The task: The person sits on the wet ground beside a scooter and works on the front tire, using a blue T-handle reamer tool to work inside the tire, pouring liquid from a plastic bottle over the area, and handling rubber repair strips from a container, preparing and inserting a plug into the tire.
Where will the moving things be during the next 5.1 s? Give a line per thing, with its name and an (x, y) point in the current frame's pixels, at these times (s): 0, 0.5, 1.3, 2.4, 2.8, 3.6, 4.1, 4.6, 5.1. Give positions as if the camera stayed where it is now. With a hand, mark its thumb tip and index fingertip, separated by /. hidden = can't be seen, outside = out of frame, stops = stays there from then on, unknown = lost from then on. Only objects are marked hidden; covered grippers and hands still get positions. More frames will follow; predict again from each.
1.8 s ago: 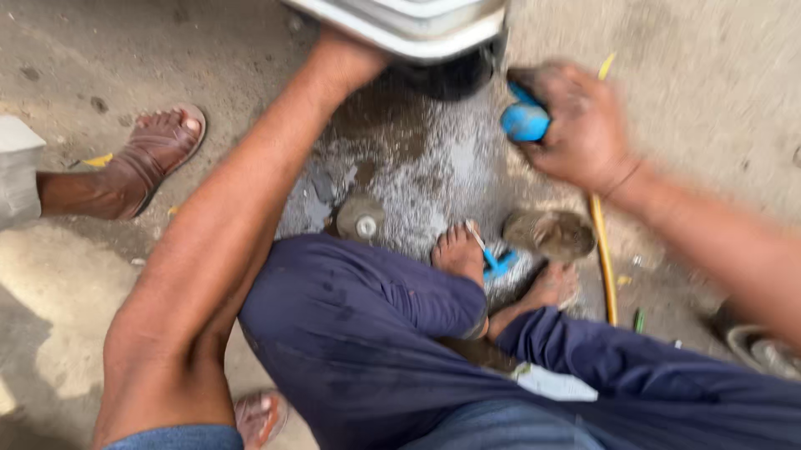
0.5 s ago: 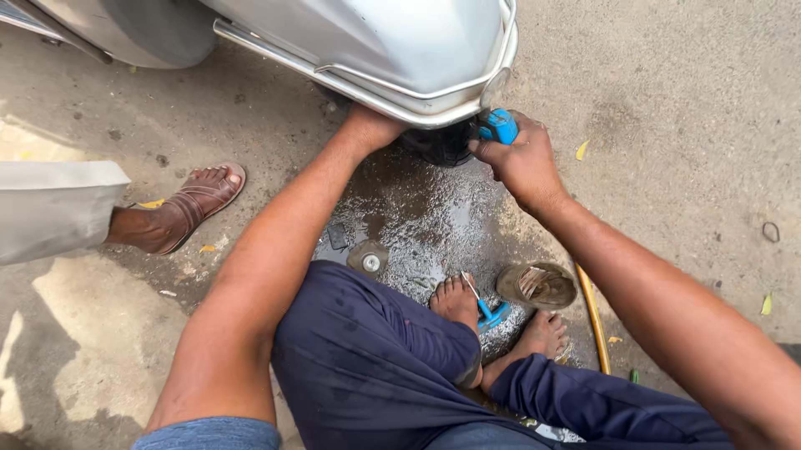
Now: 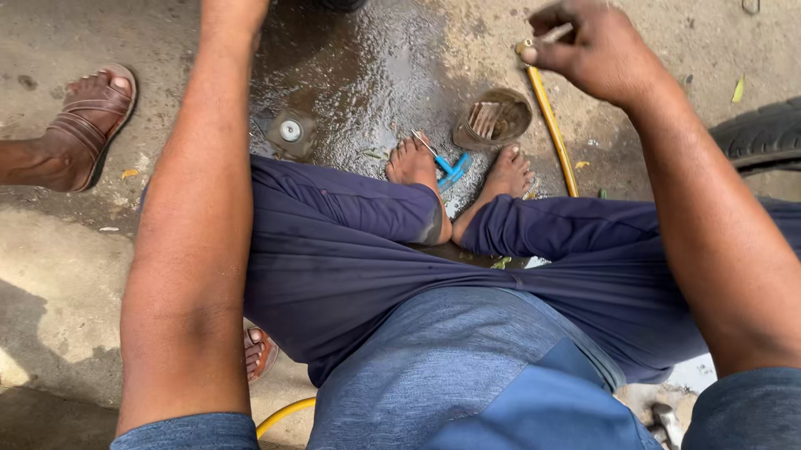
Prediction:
yellow and white packet of repair strips: (484, 119) (478, 116) (488, 137) (520, 120) (519, 116) (511, 114) (508, 122) (495, 133) (488, 164)
right hand: (529, 60)/(541, 28) (498, 125)/(492, 116) (496, 135)/(498, 129) (548, 123)/(527, 99) (547, 118)/(527, 94) (538, 117)/(529, 101) (525, 126)/(521, 130) (528, 129)/(519, 130) (500, 137)/(494, 152)

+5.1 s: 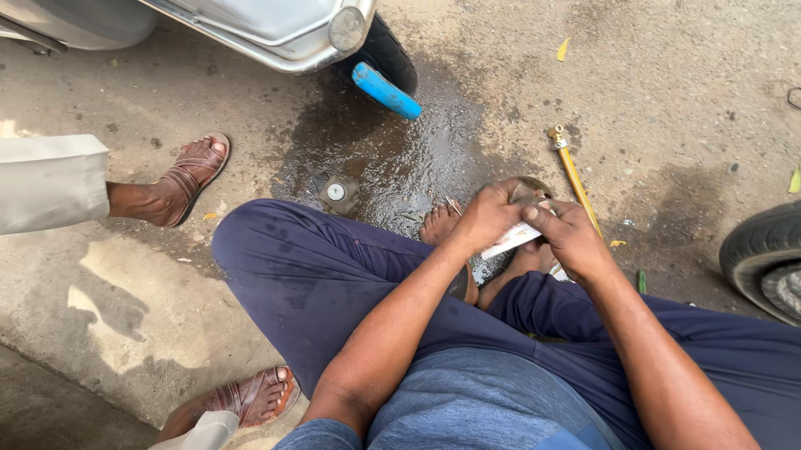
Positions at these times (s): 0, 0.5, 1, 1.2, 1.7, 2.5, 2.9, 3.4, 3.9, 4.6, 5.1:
blue T-handle plug insertion needle: (456, 207) (456, 207) (456, 207) (456, 207) (456, 207) (456, 207) (456, 207) (476, 234) (494, 249) (486, 406) (502, 413)
yellow and white packet of repair strips: (513, 234) (555, 253) (529, 216) (530, 229) (519, 207) (545, 190) (522, 183) stops
single brown rubber plug strip: hidden hidden hidden hidden hidden (611, 159) (597, 221) (534, 221) (582, 214) (568, 273) (554, 335)
left hand: (544, 196)/(542, 195) (516, 201)/(551, 206) (521, 180)/(522, 199) (539, 194)/(541, 201) (487, 173)/(496, 175) (522, 213)/(512, 181) (433, 159)/(433, 159) (456, 194)/(443, 199) (490, 202)/(483, 208) (494, 364)/(498, 360) (549, 375)/(535, 365)
right hand: (526, 210)/(522, 223) (595, 238)/(564, 222) (570, 191)/(583, 188) (539, 214)/(554, 217) (486, 267)/(508, 273) (640, 179)/(639, 169) (613, 183)/(614, 174) (536, 213)/(527, 202) (584, 193)/(585, 191) (532, 303)/(529, 297) (564, 341)/(564, 334)

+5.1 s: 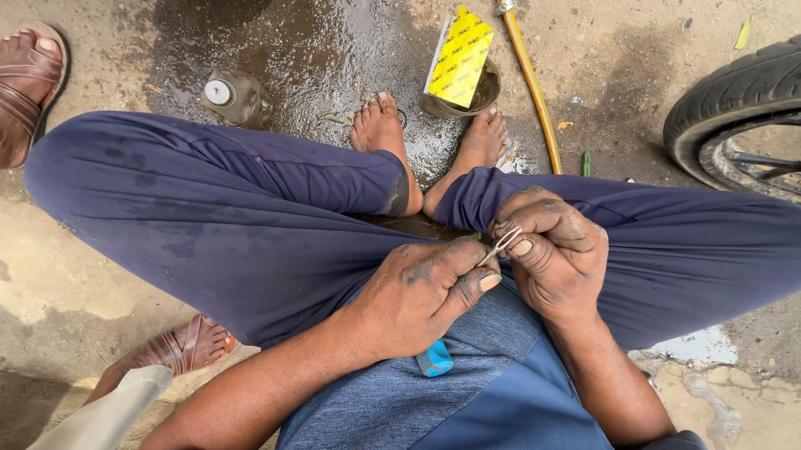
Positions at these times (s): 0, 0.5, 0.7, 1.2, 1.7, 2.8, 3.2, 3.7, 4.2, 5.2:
blue T-handle plug insertion needle: (451, 331) (450, 327) (450, 328) (444, 338) (445, 334) (426, 273) (422, 267) (408, 225) (412, 133) (418, 137)
single brown rubber plug strip: (503, 238) (516, 233) (519, 232) (523, 252) (515, 229) (472, 174) (458, 165) (415, 134) (418, 104) (367, 152)
left hand: (498, 282)/(484, 272) (507, 278)/(483, 272) (507, 275)/(483, 273) (510, 289)/(492, 265) (497, 268)/(479, 250) (494, 227)/(488, 231) (476, 222)/(491, 194) (440, 168)/(460, 150) (415, 146)/(405, 102) outside
right hand: (514, 243)/(513, 235) (521, 245)/(518, 236) (531, 246)/(527, 233) (519, 264)/(519, 250) (508, 238)/(515, 231) (525, 109)/(499, 119) (509, 161)/(487, 153) (498, 153)/(490, 143) (426, 139)/(431, 127) outside

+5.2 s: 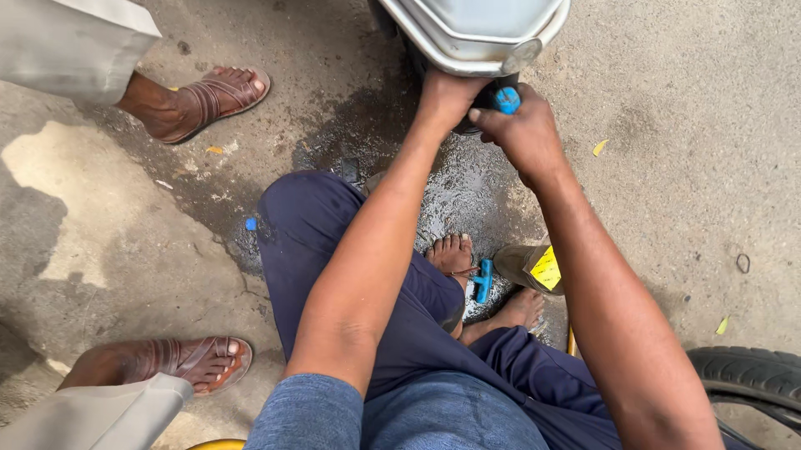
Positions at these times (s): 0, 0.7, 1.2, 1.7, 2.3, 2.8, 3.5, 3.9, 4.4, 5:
blue T-handle reamer: (506, 100) (503, 120) (487, 149) (488, 163) (613, 312) (624, 320) stops
blue T-handle plug insertion needle: (481, 281) (481, 281) (481, 281) (481, 281) (481, 281) (481, 281) (460, 280) (473, 178) (475, 176) (507, 157)
single brown rubber plug strip: (453, 275) hidden hidden hidden hidden hidden (461, 223) (477, 110) (481, 107) (483, 104)
left hand: (496, 65)/(484, 45) (496, 72)/(475, 46) (493, 68)/(476, 38) (491, 75)/(474, 42) (492, 83)/(473, 38) (476, 97)/(454, 61) (465, 73)/(452, 54) (477, 125)/(460, 94) (482, 129)/(455, 94) (489, 117)/(457, 85)
right hand: (475, 117)/(488, 105) (481, 132)/(494, 132) (483, 150)/(493, 149) (489, 169)/(501, 171) (596, 306)/(624, 293) (487, 304)/(485, 273) (458, 259)/(464, 246) (477, 150)/(481, 142) (477, 147)/(482, 138) (510, 121)/(491, 123)

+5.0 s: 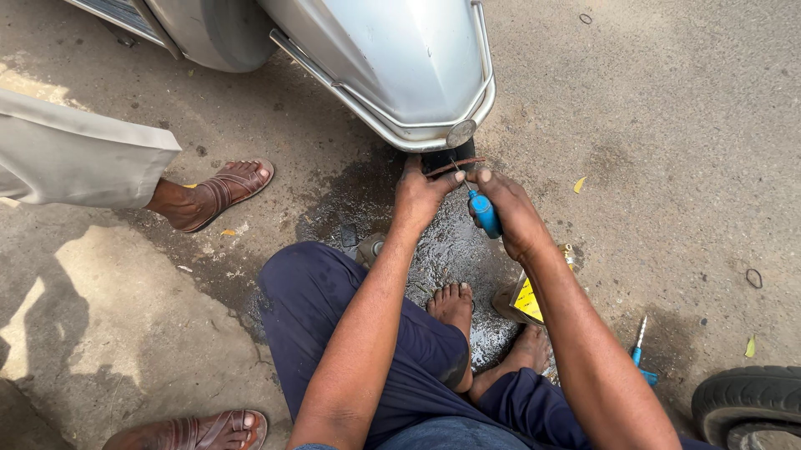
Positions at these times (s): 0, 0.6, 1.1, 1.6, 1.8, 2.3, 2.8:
blue T-handle plug insertion needle: (481, 209) (470, 198) (487, 183) (495, 184) (523, 151) (546, 101) (571, 85)
single brown rubber plug strip: (454, 165) (457, 161) (463, 153) (471, 153) (488, 133) (501, 105) (515, 109)
scooter front wheel with black tire: (447, 159) (447, 159) (447, 159) (443, 160) (429, 135) (454, 120) (477, 107)
left hand: (463, 174)/(432, 151) (431, 135)/(419, 119) (448, 122)/(438, 110) (451, 120)/(444, 107) (472, 97)/(462, 87) unknown
right hand: (479, 177)/(465, 179) (464, 213)/(472, 182) (465, 194)/(483, 172) (492, 182)/(496, 170) (514, 158)/(517, 147) (547, 103)/(552, 105) (571, 109)/(565, 100)

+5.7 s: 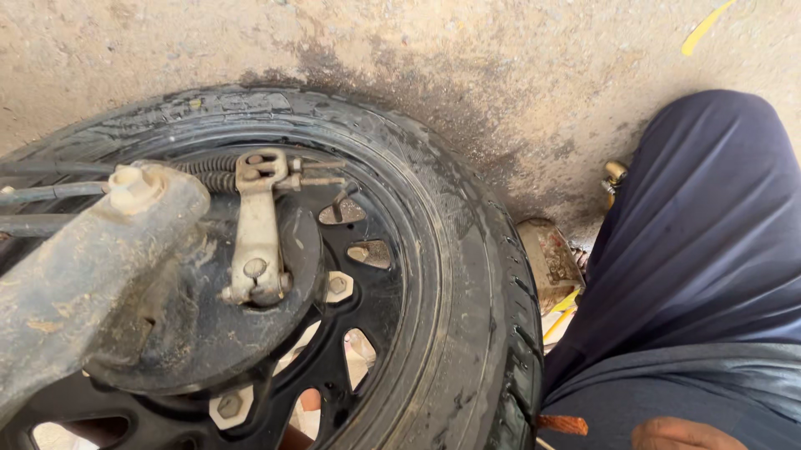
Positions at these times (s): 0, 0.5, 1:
blue T-handle plug insertion needle: (544, 444) outside (588, 430)
single brown rubber plug strip: (561, 424) (609, 398) hidden
right hand: (662, 448)/(649, 449) (690, 437)/(676, 437) (653, 404)/(640, 402)

